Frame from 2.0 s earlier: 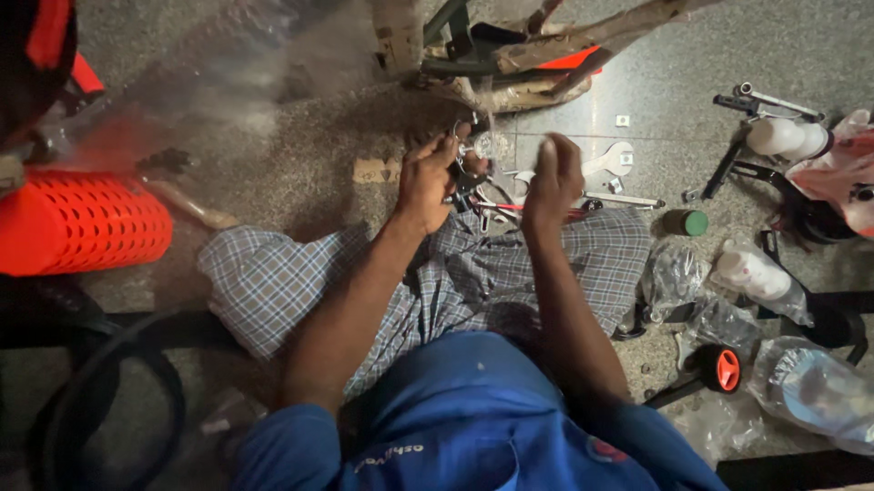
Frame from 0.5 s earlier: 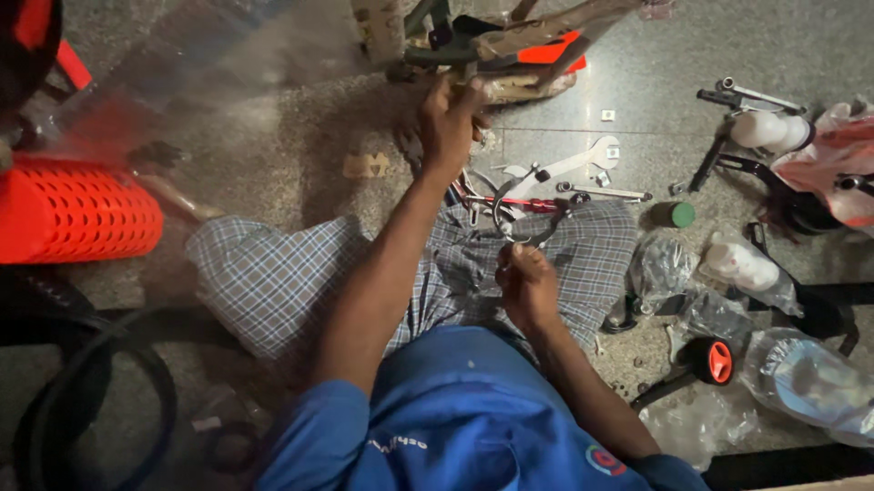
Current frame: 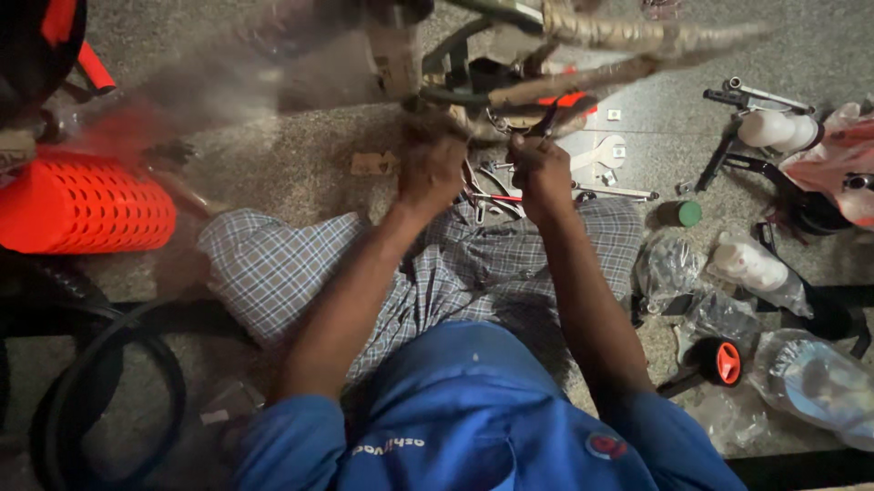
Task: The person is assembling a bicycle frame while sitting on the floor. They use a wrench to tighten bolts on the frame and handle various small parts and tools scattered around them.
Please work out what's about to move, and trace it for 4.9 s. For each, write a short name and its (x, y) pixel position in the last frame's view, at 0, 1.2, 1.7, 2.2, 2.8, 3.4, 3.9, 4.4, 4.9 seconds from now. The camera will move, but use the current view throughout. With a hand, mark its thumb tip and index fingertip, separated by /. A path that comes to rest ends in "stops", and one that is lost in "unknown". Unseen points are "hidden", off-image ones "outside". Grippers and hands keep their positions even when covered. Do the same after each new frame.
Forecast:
left hand: (456, 154)/(462, 151) (446, 128)/(440, 85) (446, 125)/(443, 86) (452, 131)/(449, 89) (449, 134)/(441, 92) (446, 128)/(441, 86) (449, 130)/(434, 82) (435, 140)/(431, 126) (432, 155)/(433, 151)
right hand: (517, 135)/(517, 151) (478, 138)/(469, 135) (478, 124)/(469, 132) (459, 134)/(464, 131) (468, 135)/(466, 133) (474, 141)/(475, 150) (479, 123)/(468, 132) (480, 131)/(473, 134) (476, 122)/(465, 125)

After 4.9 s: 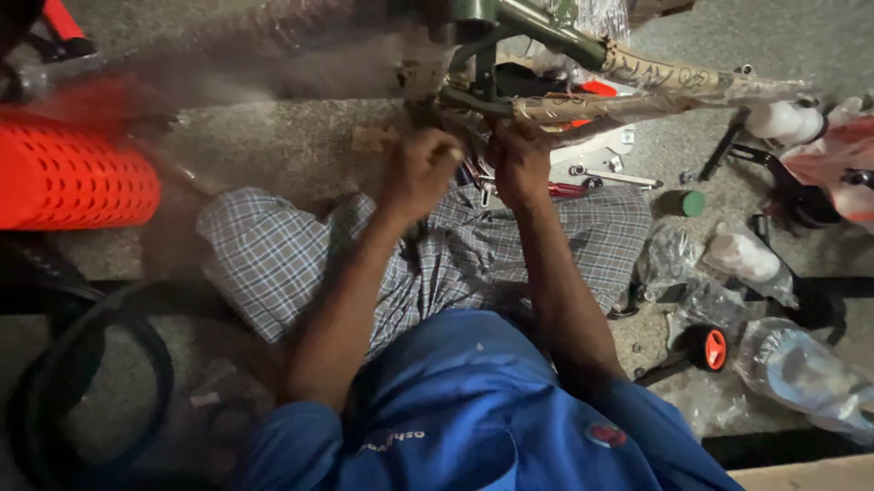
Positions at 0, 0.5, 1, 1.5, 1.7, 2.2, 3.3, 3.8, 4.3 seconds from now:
green bicycle frame in protective wrap: (457, 45) (449, 52) (450, 55) (453, 57) (451, 57) (449, 50) (445, 54) stops
black caliper brake: hidden hidden hidden hidden (503, 128) (548, 135) (595, 133) stops
strip of clear plastic wrap: hidden hidden hidden hidden hidden hidden (537, 159) (525, 174) (525, 174)
left hand: (454, 151)/(454, 147) (481, 137)/(488, 135) (485, 134)/(494, 121) (497, 144)/(497, 126) (470, 130)/(467, 106) (494, 87)/(479, 76) (507, 132)/(507, 126) (524, 134)/(523, 121) (517, 136)/(509, 133)
right hand: (500, 119)/(487, 121) (497, 122)/(493, 135) (498, 127)/(498, 132) (509, 124)/(506, 137) (511, 123)/(507, 142) (513, 130)/(511, 144) (553, 130)/(553, 144) (554, 122)/(552, 126) (550, 126)/(550, 141)

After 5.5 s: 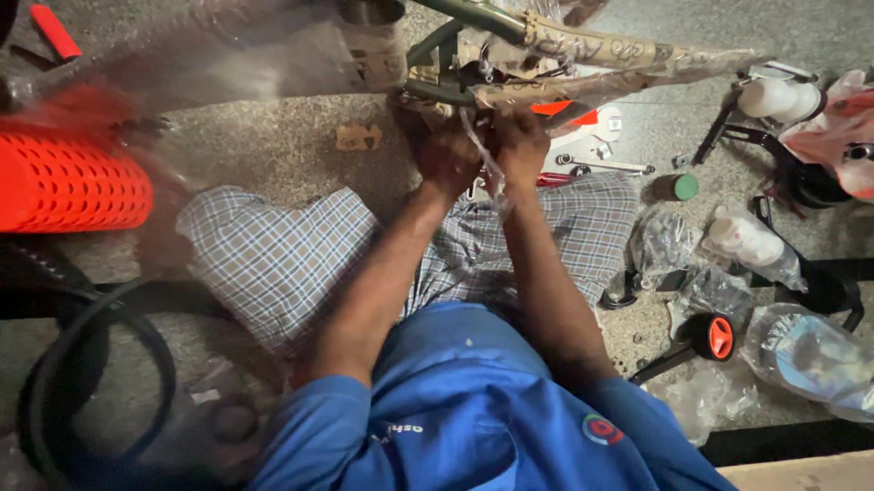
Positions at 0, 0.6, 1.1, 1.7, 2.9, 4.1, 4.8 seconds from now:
green bicycle frame in protective wrap: (412, 45) (417, 37) (422, 40) (419, 45) (427, 37) (429, 61) (433, 56)
black caliper brake: (553, 119) (537, 116) (530, 116) (533, 119) (542, 121) hidden hidden
small metal nut: hidden hidden hidden hidden hidden (449, 210) (453, 172)
strip of clear plastic wrap: (485, 157) (485, 157) (485, 157) (440, 181) (417, 125) hidden hidden
left hand: (490, 136)/(490, 118) (476, 121)/(467, 97) (479, 131)/(473, 107) (428, 135)/(435, 127) (370, 109)/(374, 105) (408, 42)/(417, 20) (409, 32)/(413, 1)
right hand: (503, 114)/(496, 122) (486, 117)/(486, 120) (480, 119)/(477, 123) (480, 114)/(481, 132) (483, 111)/(483, 130) (452, 214)/(446, 211) (456, 173)/(449, 159)

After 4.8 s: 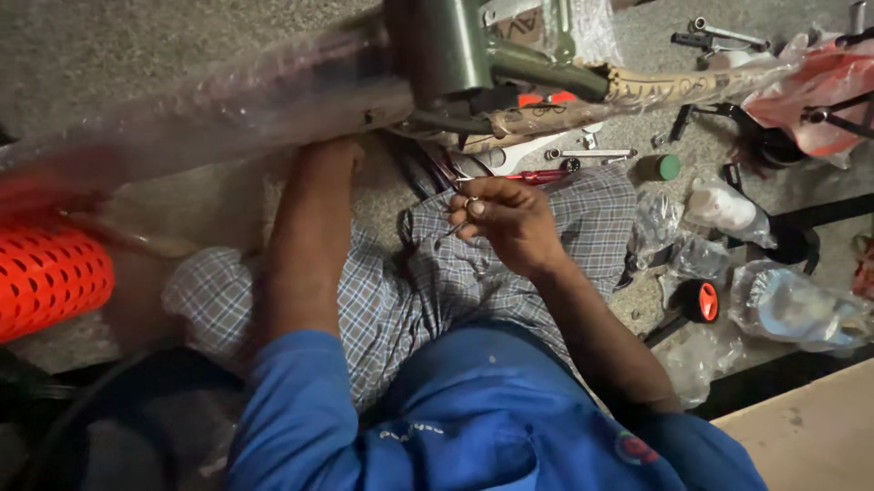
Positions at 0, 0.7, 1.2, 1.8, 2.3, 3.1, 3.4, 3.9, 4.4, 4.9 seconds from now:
green bicycle frame in protective wrap: (423, 75) (435, 72) (443, 72) (447, 72) (444, 72) (443, 70) (441, 67) (450, 70) stops
left hand: (396, 54)/(392, 16) (383, 35)/(372, 8) (372, 32)/(358, 8) (372, 32)/(359, 10) (370, 31)/(357, 11) (366, 29)/(354, 9) (366, 31)/(355, 11) stops
right hand: (476, 205)/(466, 191) (472, 135)/(465, 134) (436, 114)/(435, 106) (446, 108)/(452, 91) (449, 116)/(446, 102) (449, 100)/(443, 91) (437, 103)/(445, 95) (450, 94)/(460, 85) (462, 96)/(463, 93) (464, 102)/(461, 81)

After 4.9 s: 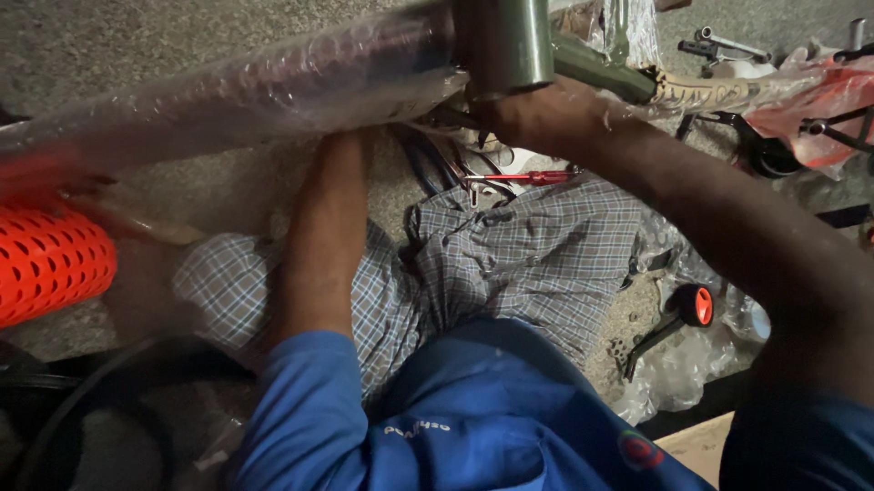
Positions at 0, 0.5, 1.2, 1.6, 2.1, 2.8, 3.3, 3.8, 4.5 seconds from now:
green bicycle frame in protective wrap: (467, 68) (455, 62) (450, 61) (451, 56) (440, 60) (444, 61) (458, 62) stops
left hand: (388, 23)/(381, 4) (387, 25)/(380, 7) (392, 24)/(388, 7) (399, 29)/(397, 11) (402, 29)/(402, 10) (395, 24)/(395, 8) (388, 21)/(386, 5) (390, 22)/(389, 6) (376, 64)/(372, 51)
right hand: (493, 98)/(492, 77) (497, 79)/(495, 74) (455, 103)/(454, 82) (470, 94)/(466, 80) (461, 100)/(464, 78) (475, 96)/(467, 82) (491, 93)/(467, 63) (503, 94)/(462, 75) (557, 142)/(571, 90)

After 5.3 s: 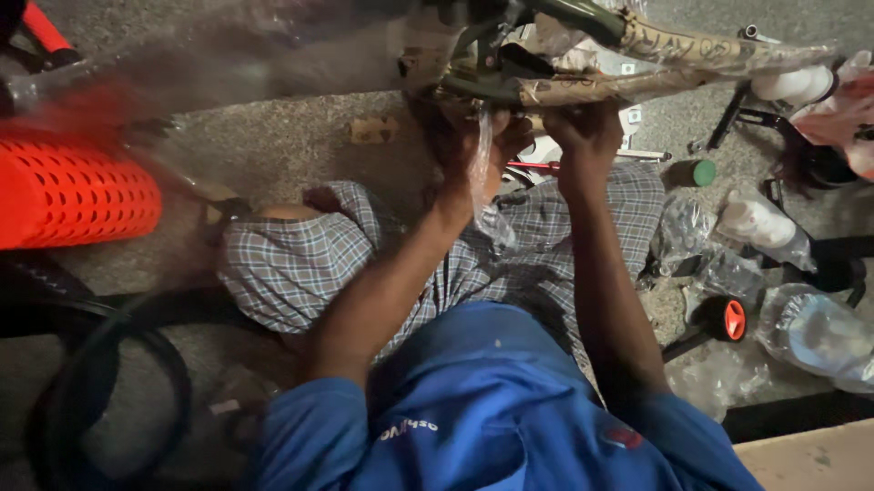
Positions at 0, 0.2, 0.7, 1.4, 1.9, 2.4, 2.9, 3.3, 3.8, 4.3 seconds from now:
green bicycle frame in protective wrap: (457, 41) (463, 38) (466, 41) (464, 51) (465, 53) (462, 47) (464, 60) (465, 56) (472, 39) (471, 48)
left hand: (499, 122)/(507, 106) (520, 124)/(521, 107) (515, 124)/(522, 113) (494, 118)/(518, 105) (486, 110)/(514, 96) (491, 103)/(513, 94) (479, 114)/(501, 105) (483, 111)/(508, 105) stops
right hand: (553, 120)/(577, 85) (543, 213)/(538, 208) (525, 275)/(521, 253) (537, 103)/(542, 107) (511, 67)/(522, 80) (571, 146)/(564, 134) (516, 181)/(527, 174) (508, 161)/(513, 145) (494, 175)/(498, 151) (493, 183)/(503, 162)

